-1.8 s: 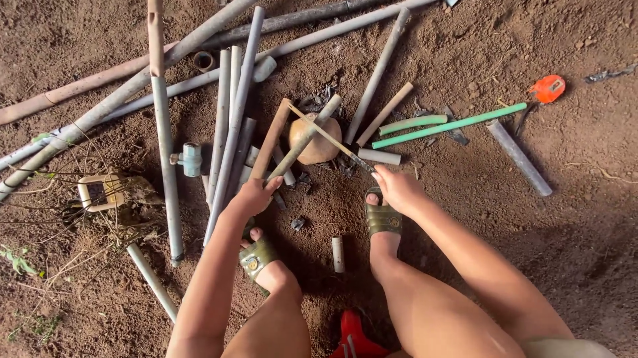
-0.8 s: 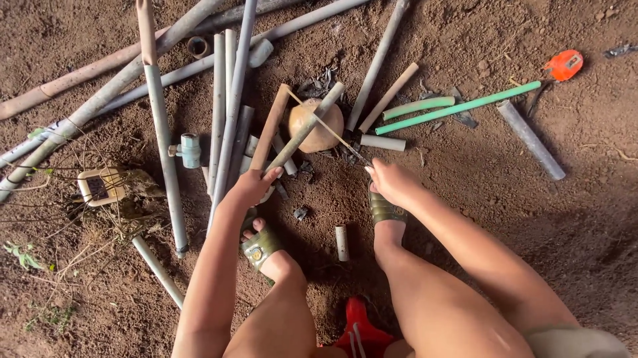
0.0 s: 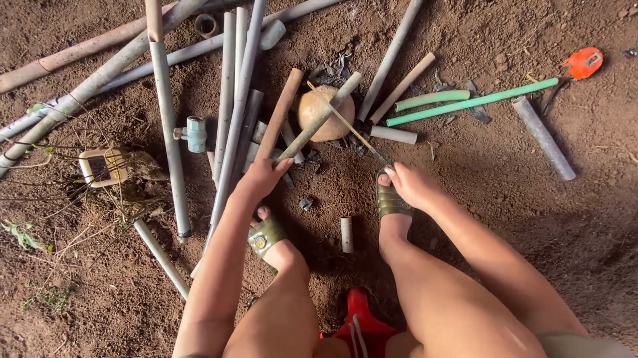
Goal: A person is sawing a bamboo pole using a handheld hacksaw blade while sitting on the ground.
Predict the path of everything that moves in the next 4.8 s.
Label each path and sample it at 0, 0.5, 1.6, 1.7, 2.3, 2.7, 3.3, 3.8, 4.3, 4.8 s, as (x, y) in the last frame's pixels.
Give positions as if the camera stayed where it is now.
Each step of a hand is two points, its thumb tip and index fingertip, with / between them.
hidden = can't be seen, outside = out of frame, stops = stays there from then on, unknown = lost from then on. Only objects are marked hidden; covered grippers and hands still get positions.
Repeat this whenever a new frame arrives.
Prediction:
thin hacksaw blade: (348, 125) (346, 122) (360, 132) (361, 133) (364, 132) (356, 126) (369, 127) (362, 132) stops
left hand: (291, 154)/(274, 177) (291, 155)/(276, 178) (294, 147)/(281, 172) (296, 148)/(281, 173) (294, 157)/(280, 178) (293, 159)/(279, 179) (295, 159)/(281, 179) (292, 157)/(280, 175) (295, 162)/(282, 178) (304, 158)/(284, 154)
right hand: (392, 173)/(396, 175) (384, 173)/(390, 177) (400, 174)/(407, 177) (401, 174)/(408, 177) (401, 178)/(403, 184) (404, 170)/(408, 169) (404, 169)/(413, 169) (402, 172)/(410, 173) stops

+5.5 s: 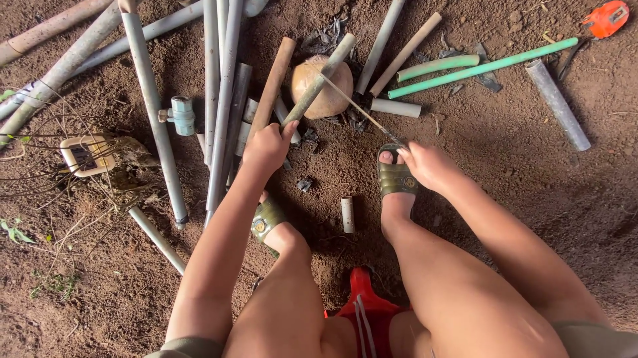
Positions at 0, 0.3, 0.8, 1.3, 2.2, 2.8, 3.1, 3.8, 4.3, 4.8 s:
thin hacksaw blade: (363, 111) (368, 113) (343, 96) (367, 111) (338, 90) (344, 94) (362, 115) (339, 90) (342, 91) (361, 110)
right hand: (401, 154)/(410, 160) (413, 157)/(420, 162) (391, 143)/(396, 147) (409, 152)/(418, 150) (382, 142)/(390, 149) (391, 146)/(396, 150) (400, 157)/(404, 159) (383, 141)/(391, 153) (388, 143)/(394, 149) (399, 147)/(404, 153)

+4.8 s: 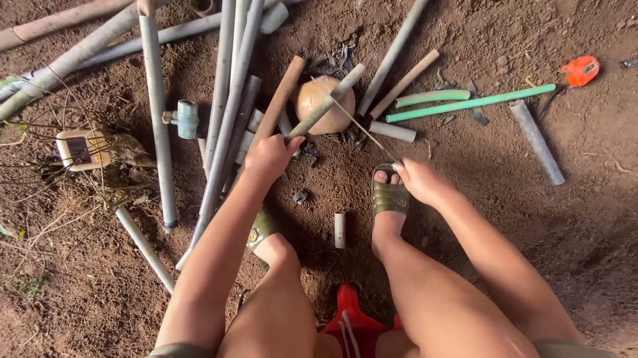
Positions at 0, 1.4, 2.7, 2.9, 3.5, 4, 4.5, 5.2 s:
thin hacksaw blade: (363, 130) (362, 126) (369, 134) (342, 105) (323, 87) (341, 106) (344, 111) (338, 104)
right hand: (398, 168)/(402, 173) (400, 169)/(401, 177) (406, 179)/(412, 180) (380, 154)/(386, 156) (355, 138)/(360, 137) (373, 149)/(377, 150) (374, 158)/(381, 158) (375, 146)/(380, 142)

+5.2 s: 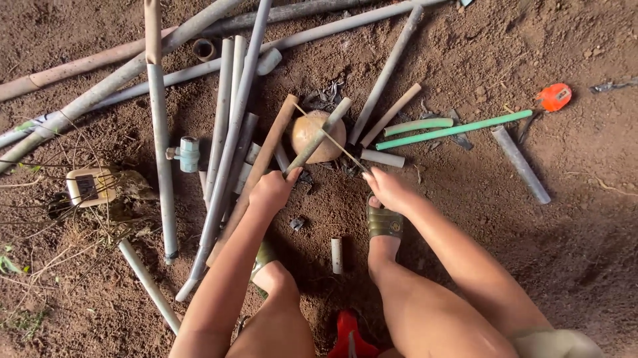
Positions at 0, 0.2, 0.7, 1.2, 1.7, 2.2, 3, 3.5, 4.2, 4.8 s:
thin hacksaw blade: (332, 139) (360, 167) (360, 164) (360, 165) (355, 163) (338, 145) (359, 164) (361, 162) (356, 158) (356, 159)
right hand: (367, 176)/(372, 173) (393, 202)/(394, 196) (391, 201)/(397, 204) (392, 199)/(392, 205) (388, 199)/(391, 200) (373, 187)/(377, 189) (392, 197)/(396, 200) (397, 197)/(402, 199) (389, 190)/(393, 202) (383, 189)/(387, 201)

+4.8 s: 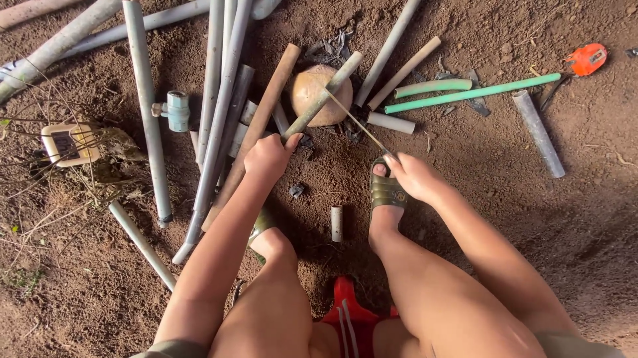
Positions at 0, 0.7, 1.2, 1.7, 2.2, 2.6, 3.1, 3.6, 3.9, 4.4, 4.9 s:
thin hacksaw blade: (360, 124) (355, 119) (358, 121) (360, 123) (354, 114) (356, 111) (359, 118) (359, 123) (337, 97) stops
right hand: (388, 159)/(391, 171) (385, 156)/(389, 162) (390, 156)/(393, 162) (401, 158)/(394, 177) (398, 151)/(394, 171) (390, 142)/(385, 158) (396, 149)/(397, 155) (394, 161)/(393, 167) (383, 132)/(380, 150) (373, 136)/(367, 157) (374, 144)/(370, 163)

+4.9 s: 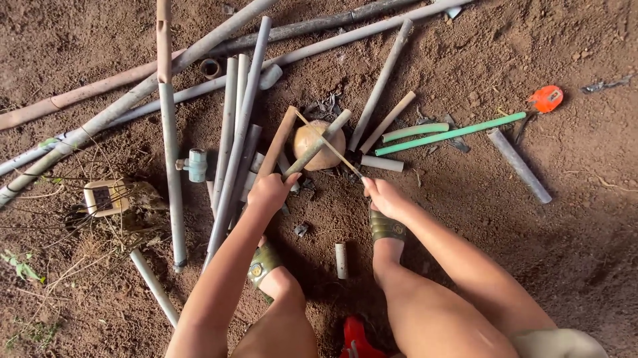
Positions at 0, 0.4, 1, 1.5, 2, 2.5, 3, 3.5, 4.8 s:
thin hacksaw blade: (329, 145) (350, 166) (346, 160) (344, 158) (318, 155) (328, 150) (331, 151) (335, 150) (338, 153)
right hand: (367, 181)/(367, 199) (385, 195)/(384, 207) (376, 186)/(373, 205) (378, 185)/(382, 198) (362, 180)/(364, 178) (365, 185)/(365, 177) (366, 184)/(367, 181) (375, 179)/(370, 186) (379, 183)/(375, 191)

